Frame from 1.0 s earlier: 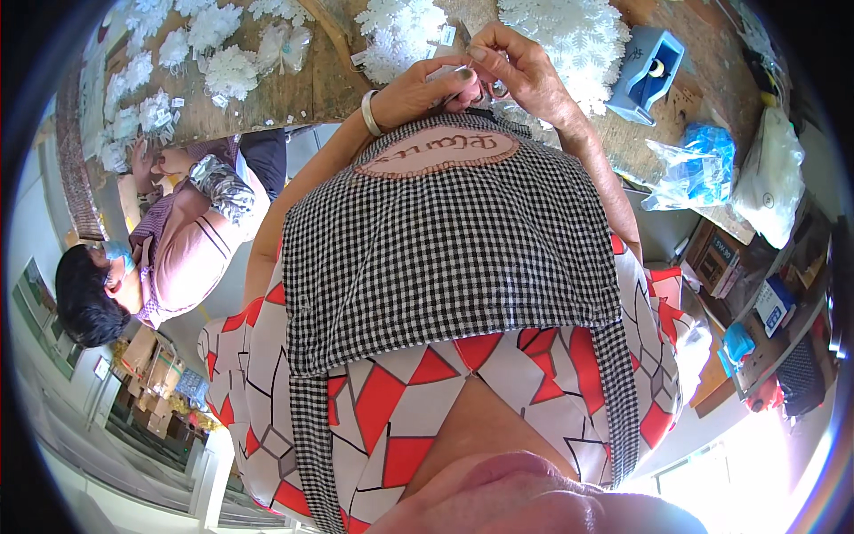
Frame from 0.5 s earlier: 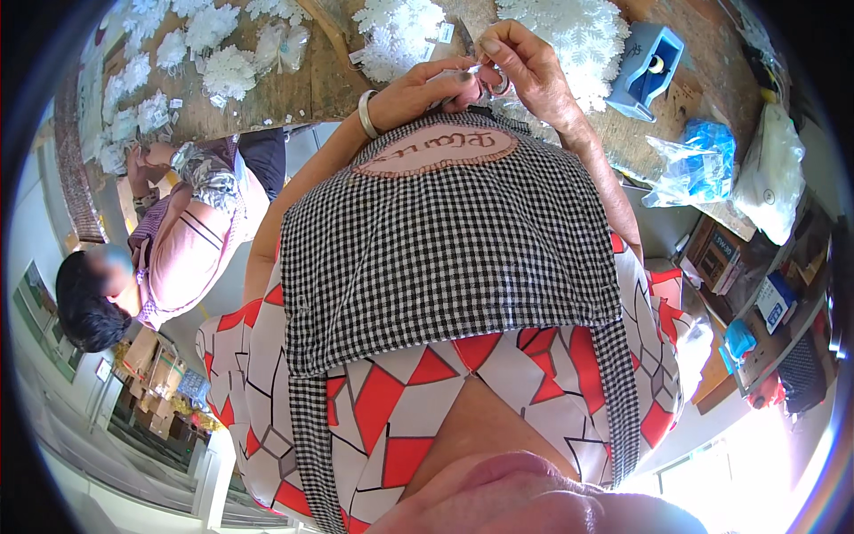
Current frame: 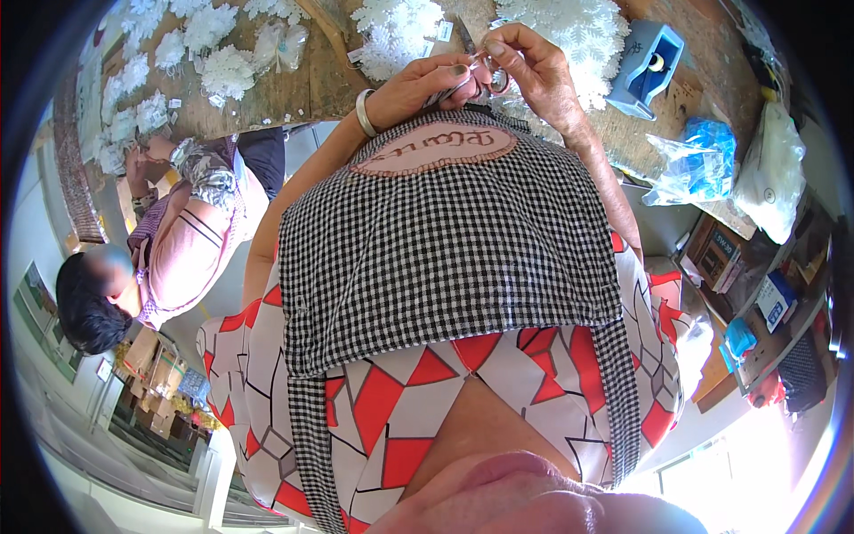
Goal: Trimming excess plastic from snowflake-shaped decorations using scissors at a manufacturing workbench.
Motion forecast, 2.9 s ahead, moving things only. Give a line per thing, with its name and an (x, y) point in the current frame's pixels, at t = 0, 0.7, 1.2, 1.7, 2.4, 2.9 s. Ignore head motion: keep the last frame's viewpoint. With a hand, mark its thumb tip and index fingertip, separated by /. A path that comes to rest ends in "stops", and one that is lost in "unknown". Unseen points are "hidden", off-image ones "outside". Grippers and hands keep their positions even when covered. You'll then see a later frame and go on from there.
small metal scissors: (495, 80) (473, 86) (471, 85) (484, 89) (495, 92) hidden
bunch of small white tags: (448, 87) (451, 66) (451, 66) (436, 80) (451, 78) (451, 78)
left hand: (462, 73)/(492, 73) (471, 66)/(486, 44) (459, 61)/(479, 47) (450, 46)/(460, 76) (477, 98)/(486, 84) (476, 98)/(489, 85)
right hand: (492, 51)/(483, 46) (489, 56)/(470, 59) (518, 54)/(520, 71) (464, 60)/(460, 51) (485, 73)/(474, 65) (475, 59)/(470, 58)

